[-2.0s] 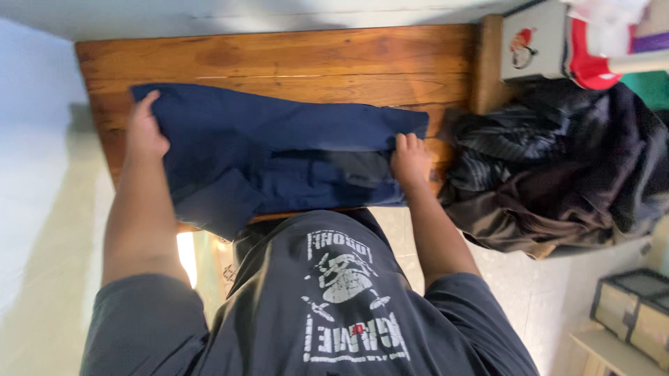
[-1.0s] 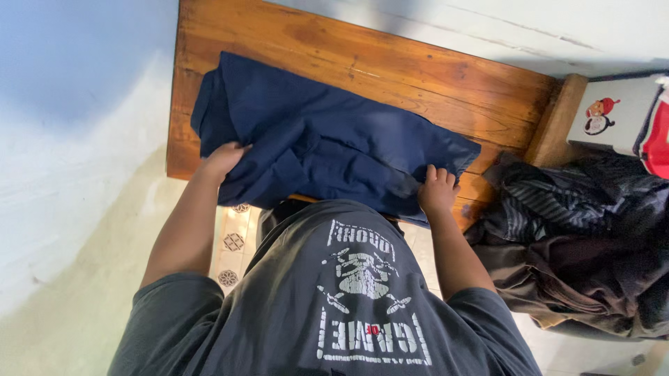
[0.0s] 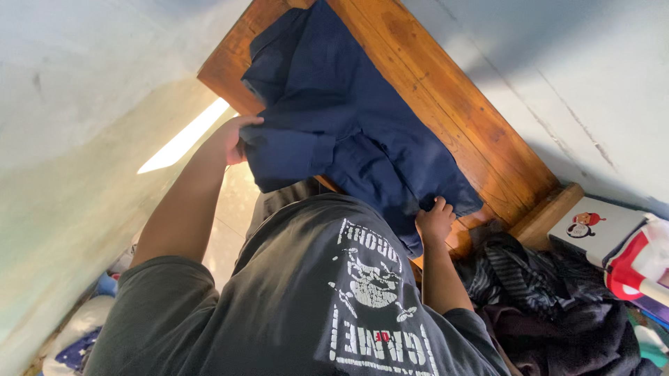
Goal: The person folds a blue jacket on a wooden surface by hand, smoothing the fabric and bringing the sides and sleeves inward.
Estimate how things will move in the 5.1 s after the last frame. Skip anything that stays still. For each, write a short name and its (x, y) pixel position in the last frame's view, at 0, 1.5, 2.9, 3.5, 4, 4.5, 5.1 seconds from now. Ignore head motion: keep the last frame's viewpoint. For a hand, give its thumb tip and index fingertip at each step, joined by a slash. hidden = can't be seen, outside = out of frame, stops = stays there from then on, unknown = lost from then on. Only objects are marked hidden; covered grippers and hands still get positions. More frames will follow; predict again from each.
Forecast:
navy blue jacket: (345, 131) (351, 142) (339, 131) (339, 135) (336, 117) stops
left hand: (260, 122)/(268, 127) (282, 73)/(266, 61) (292, 56)/(277, 47) (295, 17)/(288, 18) (326, 51)/(328, 38) (307, 37)/outside (300, 28)/outside
right hand: (422, 212)/(437, 198) (431, 223)/(442, 222) (427, 223)/(434, 216) (451, 206)/(448, 210) (447, 175)/(470, 173) (392, 156)/(408, 133) (430, 163)/(448, 145)

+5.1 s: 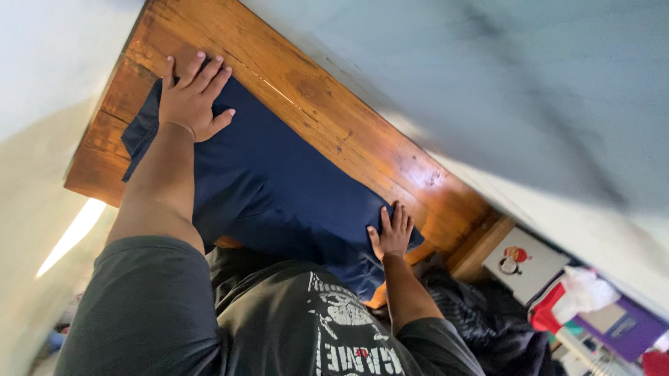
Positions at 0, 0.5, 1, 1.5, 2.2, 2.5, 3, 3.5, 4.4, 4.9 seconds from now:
navy blue jacket: (274, 188) (274, 188) (274, 188) (294, 178) (305, 188) (305, 184) (296, 195) (293, 182) (282, 194) (282, 194)
left hand: (231, 111)/(227, 71) (232, 105)/(233, 66) (236, 124)/(210, 92) (211, 208)/(193, 189) (194, 208)/(193, 209) (199, 195)/(188, 202) (193, 194)/(167, 208) (181, 191)/(157, 186) (273, 166)/(278, 146) (267, 140)/(236, 79)
right hand: (368, 227)/(384, 208) (372, 229)/(383, 208) (379, 218)/(390, 201) (377, 221)/(391, 205) (389, 250)/(389, 227) (381, 255)/(381, 229) (380, 271)/(379, 248) (360, 286)/(363, 257) (349, 238)/(380, 230) (346, 244)/(384, 233)

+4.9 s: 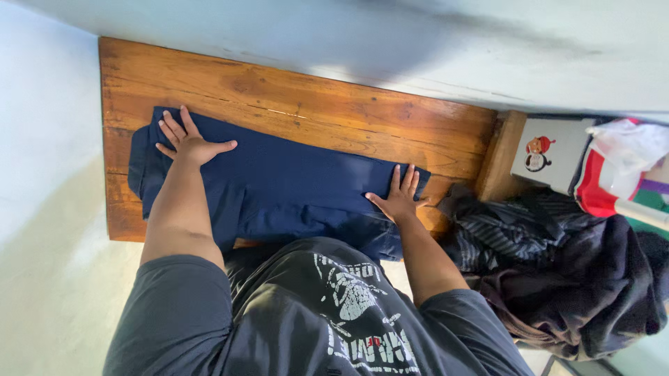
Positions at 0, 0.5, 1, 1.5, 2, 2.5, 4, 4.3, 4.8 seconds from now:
navy blue jacket: (274, 188) (274, 188) (285, 169) (273, 158) (264, 166) (257, 163) (299, 197) (296, 197) (297, 188)
left hand: (236, 143)/(181, 105) (186, 216)/(158, 226) (212, 227)/(221, 230) (204, 217)/(217, 212) (211, 210)/(177, 209) (268, 221)/(268, 214) (178, 153)/(183, 142) (180, 139)/(182, 136) (183, 129)/(178, 126)
right hand: (363, 197)/(398, 168) (364, 188)/(398, 162) (375, 184)/(400, 162) (394, 196)/(408, 177) (344, 198)/(349, 176) (317, 184)/(322, 172) (389, 270)/(373, 249) (389, 261)/(391, 253) (419, 206)/(423, 204)

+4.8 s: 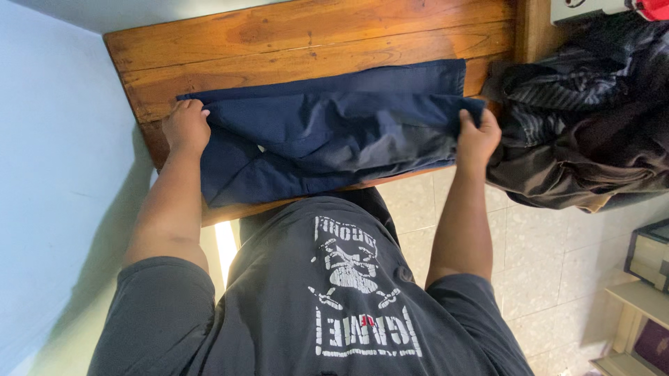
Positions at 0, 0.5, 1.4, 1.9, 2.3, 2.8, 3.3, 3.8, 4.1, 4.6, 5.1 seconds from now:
navy blue jacket: (324, 134) (323, 135) (325, 142) (326, 146) (330, 158) (328, 160) (325, 158) (333, 152) (330, 143) (339, 134) (348, 123)
left hand: (205, 111)/(201, 110) (206, 112)/(195, 100) (298, 176)/(293, 166) (261, 159)/(258, 144) (243, 154)/(236, 124) (246, 156)/(237, 125) (244, 156)/(235, 123) (245, 152)/(236, 120) (271, 148)/(266, 137) (344, 188)/(348, 157) (353, 160)/(351, 153)
right hand: (464, 110)/(468, 106) (473, 89)/(479, 85) (463, 114)/(479, 108) (337, 198)/(344, 190) (320, 190)/(328, 188) (324, 185)/(325, 190) (332, 195)/(337, 202) (363, 190)/(362, 191) (416, 188)/(418, 186) (461, 116)/(476, 107) (468, 97)/(474, 93)

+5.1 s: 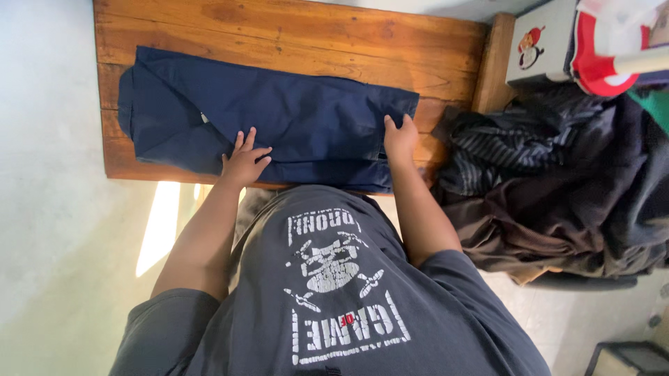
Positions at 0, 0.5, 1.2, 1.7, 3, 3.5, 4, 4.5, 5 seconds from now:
navy blue jacket: (267, 120) (262, 116) (254, 132) (254, 132) (240, 124) (229, 116) (229, 116) (229, 116) (225, 110)
left hand: (270, 159)/(271, 152) (276, 155)/(274, 143) (276, 170)/(291, 143) (267, 175)/(278, 160) (275, 152)/(280, 118) (256, 137)/(243, 89) (225, 122)/(194, 74) (279, 173)/(286, 148) (253, 177)/(254, 175)
right hand: (388, 114)/(396, 112) (388, 108)/(400, 107) (342, 133)/(354, 113) (378, 157)/(373, 137) (359, 107)/(369, 96) (287, 136)/(291, 99) (324, 129)/(343, 91) (328, 122)/(352, 87) (272, 159)/(258, 146)

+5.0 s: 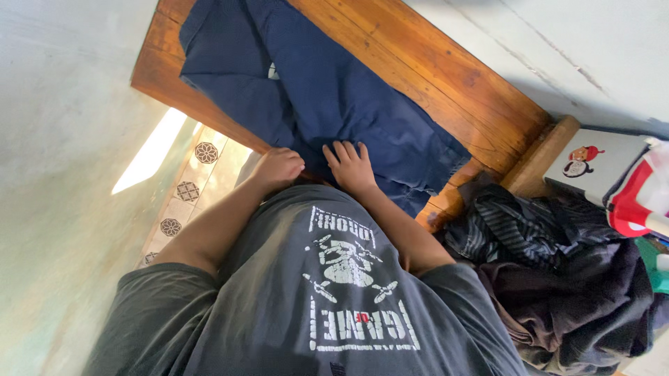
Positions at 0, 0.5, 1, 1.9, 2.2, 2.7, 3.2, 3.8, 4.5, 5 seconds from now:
navy blue jacket: (319, 99) (342, 114) (338, 135) (335, 130) (330, 137) (332, 136) (332, 137) (328, 138) (325, 128) (348, 137)
left hand: (301, 168)/(301, 165) (233, 91)/(235, 91) (241, 55)/(251, 32) (239, 44)/(237, 19) (237, 40)/(236, 30) (238, 38)/(233, 34) (236, 35)/(229, 33) (230, 40)/(226, 31) (266, 98)/(257, 65) (323, 149)/(321, 95)
right hand: (332, 163)/(326, 146) (365, 166)/(358, 150) (358, 126)/(367, 120) (334, 161)/(337, 168) (312, 169)/(318, 174) (321, 168)/(325, 167) (317, 175)/(320, 169) (306, 171)/(307, 173) (401, 179)/(405, 180) (435, 166)/(466, 171)

